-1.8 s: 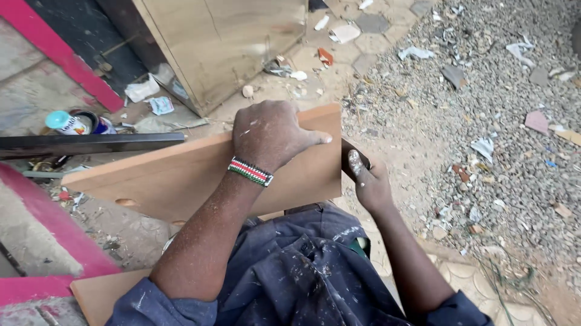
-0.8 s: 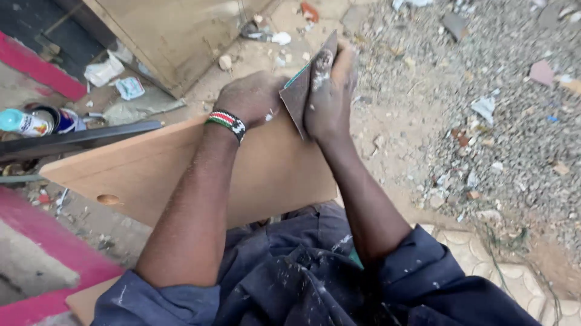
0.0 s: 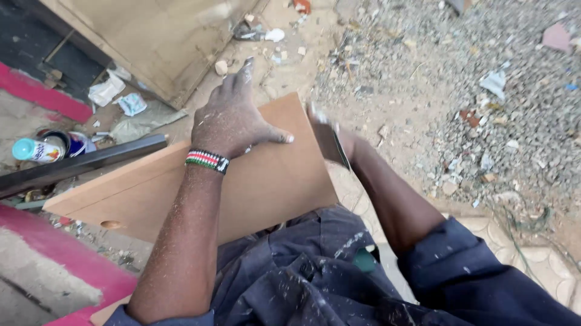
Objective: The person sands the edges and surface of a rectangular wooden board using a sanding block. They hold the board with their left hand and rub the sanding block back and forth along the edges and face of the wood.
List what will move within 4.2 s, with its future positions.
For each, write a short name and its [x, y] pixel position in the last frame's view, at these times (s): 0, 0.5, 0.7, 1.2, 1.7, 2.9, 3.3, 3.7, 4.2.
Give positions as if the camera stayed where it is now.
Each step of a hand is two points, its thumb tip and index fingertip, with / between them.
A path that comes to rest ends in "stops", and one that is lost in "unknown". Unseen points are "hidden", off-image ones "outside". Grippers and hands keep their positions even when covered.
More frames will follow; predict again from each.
rectangular wooden board: [218, 181] [220, 179] [218, 180] [218, 172] [223, 167] [208, 182] [202, 181] [196, 189] [200, 190]
dark sandpaper sheet: [330, 143] [322, 135] [306, 136] [290, 152] [313, 147] [313, 123] [312, 118] [317, 119] [325, 105]
left hand: [291, 140]/[248, 60] [288, 141]/[240, 49] [294, 135]/[259, 89] [265, 113]/[265, 97] [288, 123]/[260, 109] [295, 125]/[280, 122] [287, 131]/[280, 119] [286, 134]/[282, 130] [311, 143]/[269, 38]
right hand: [302, 122]/[291, 123] [313, 112]/[285, 106] [307, 123]/[295, 85] [292, 127]/[317, 97] [320, 148]/[307, 113] [311, 127]/[299, 101] [315, 124]/[303, 105] [314, 127]/[307, 110] [324, 140]/[312, 131]

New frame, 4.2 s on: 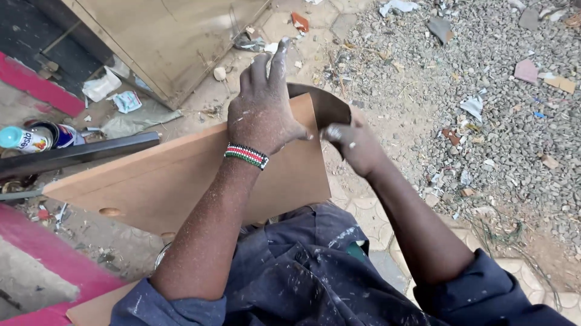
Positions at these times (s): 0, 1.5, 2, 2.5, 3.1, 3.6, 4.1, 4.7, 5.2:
rectangular wooden board: [207, 174] [210, 170] [206, 172] [210, 169] [217, 159] [212, 166] [208, 170] [205, 175] [211, 174]
dark sandpaper sheet: [327, 104] [294, 134] [299, 143] [326, 119] [291, 126] [329, 162] [332, 187] [323, 146] [318, 107]
left hand: [312, 139]/[283, 40] [274, 55]/[285, 74] [272, 50]/[280, 72] [307, 138]/[275, 45] [273, 42]/[280, 59] [310, 134]/[292, 103] [303, 133]/[286, 106] [307, 132]/[286, 107] [311, 139]/[286, 69]
right hand: [324, 136]/[313, 127] [292, 123]/[313, 88] [281, 147]/[318, 109] [351, 99]/[347, 79] [270, 134]/[302, 95] [324, 168]/[321, 148] [328, 190]/[324, 182] [321, 154]/[314, 145] [330, 106]/[317, 117]

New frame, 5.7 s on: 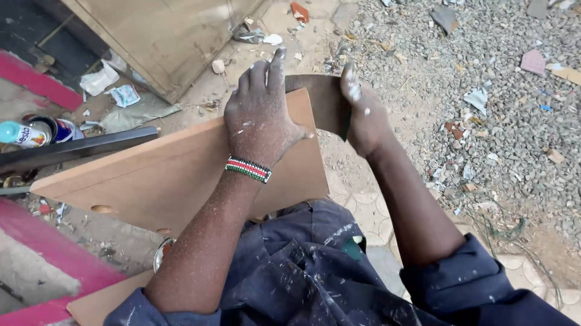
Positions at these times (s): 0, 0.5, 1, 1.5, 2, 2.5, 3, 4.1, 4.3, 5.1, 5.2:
dark sandpaper sheet: [325, 101] [323, 89] [311, 150] [326, 174] [325, 140] [323, 162] [329, 174] [328, 159] [320, 124] [322, 139] [320, 150]
left hand: [312, 136]/[280, 50] [315, 123]/[274, 36] [299, 67]/[278, 104] [301, 126]/[283, 86] [299, 124]/[277, 86] [304, 132]/[278, 89] [308, 132]/[279, 62] [308, 127]/[283, 90] [295, 114]/[278, 92] [306, 70]/[292, 94] [305, 71]/[292, 97]
right hand: [348, 88]/[347, 82] [356, 99]/[340, 60] [300, 152]/[323, 123] [321, 173]/[323, 163] [323, 139]/[312, 124] [324, 158]/[316, 157] [323, 164]/[319, 167] [328, 154]/[322, 169] [321, 130]/[305, 129] [300, 146]/[322, 125] [299, 157]/[322, 139]

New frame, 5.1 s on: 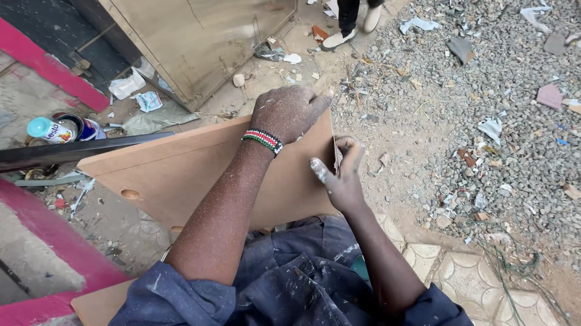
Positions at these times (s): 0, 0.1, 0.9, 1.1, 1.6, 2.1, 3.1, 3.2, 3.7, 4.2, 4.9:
rectangular wooden board: [218, 170] [216, 169] [217, 166] [213, 169] [213, 174] [206, 172] [208, 167] [209, 166] [215, 160] [219, 153] [217, 160]
dark sandpaper sheet: [338, 156] [335, 166] [318, 159] [310, 133] [332, 189] [338, 196] [336, 174] [337, 190] [330, 174] [309, 180] [333, 151]
left hand: [328, 91]/[312, 112] [328, 91]/[312, 114] [300, 104]/[321, 74] [314, 72]/[312, 91] [331, 120]/[333, 122] [330, 136]/[326, 138] [326, 131]/[323, 145] [313, 130]/[320, 145] [321, 129]/[319, 144] [340, 127]/[308, 129] [314, 132]/[326, 124]
right hand: [316, 161]/[338, 143] [314, 171]/[337, 156] [298, 164]/[312, 149] [288, 131]/[325, 103] [317, 189]/[340, 171] [334, 201]/[334, 183] [334, 175]/[327, 162] [335, 190]/[333, 196] [331, 183]/[326, 163] [303, 186]/[312, 171] [336, 164]/[331, 159]

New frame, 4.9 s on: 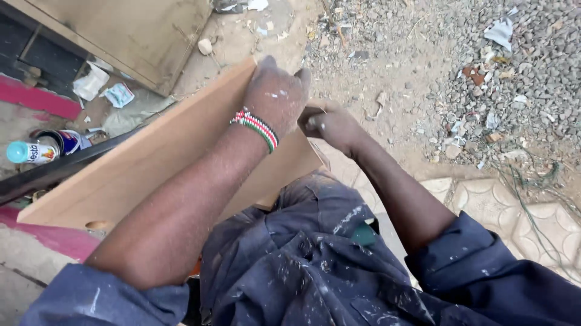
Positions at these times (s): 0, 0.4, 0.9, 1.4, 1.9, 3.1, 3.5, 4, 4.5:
dark sandpaper sheet: [310, 118] [312, 131] [325, 162] [316, 141] [306, 137] [310, 132] [314, 138] [315, 157] [318, 154]
left hand: [284, 100]/[295, 88] [291, 94]/[297, 86] [290, 96]/[299, 80] [291, 98]/[299, 79] [287, 95]/[294, 81] [284, 102]/[294, 94] [289, 99]/[301, 89] [289, 96]/[297, 84] [289, 107]/[287, 111]
right hand: [318, 131]/[310, 127] [302, 132]/[295, 119] [322, 164]/[317, 159] [311, 142]/[304, 136] [302, 139]/[299, 126] [311, 138]/[299, 136] [311, 143]/[301, 140] [313, 166]/[305, 148] [317, 164]/[314, 165]

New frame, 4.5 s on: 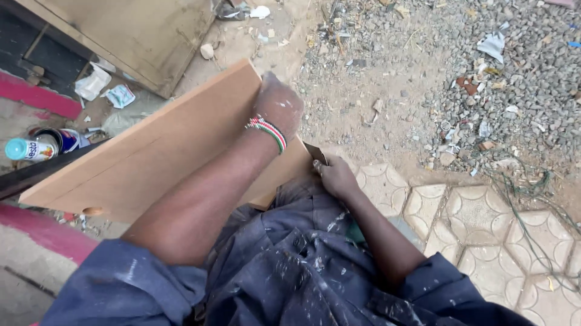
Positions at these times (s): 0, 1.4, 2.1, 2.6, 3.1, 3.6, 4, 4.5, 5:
rectangular wooden board: [180, 152] [214, 164] [219, 167] [206, 168] [212, 166] [211, 164] [203, 164] [198, 159] [208, 165]
dark sandpaper sheet: [315, 154] [346, 138] [355, 129] [367, 138] [341, 117] [358, 115] [355, 133] [367, 130] [336, 137]
left hand: [288, 107]/[285, 111] [293, 116]/[298, 123] [308, 115]/[310, 110] [299, 117]/[290, 111] [302, 115]/[301, 77] [298, 112]/[298, 99] [303, 105]/[300, 115] [298, 114]/[287, 122] [303, 112]/[299, 120]
right hand: [314, 163]/[311, 165] [347, 147]/[346, 116] [363, 141]/[349, 119] [361, 146]/[355, 132] [334, 126]/[324, 111] [368, 118]/[363, 129] [355, 127]/[356, 118] [350, 130]/[354, 123] [342, 145]/[324, 119]

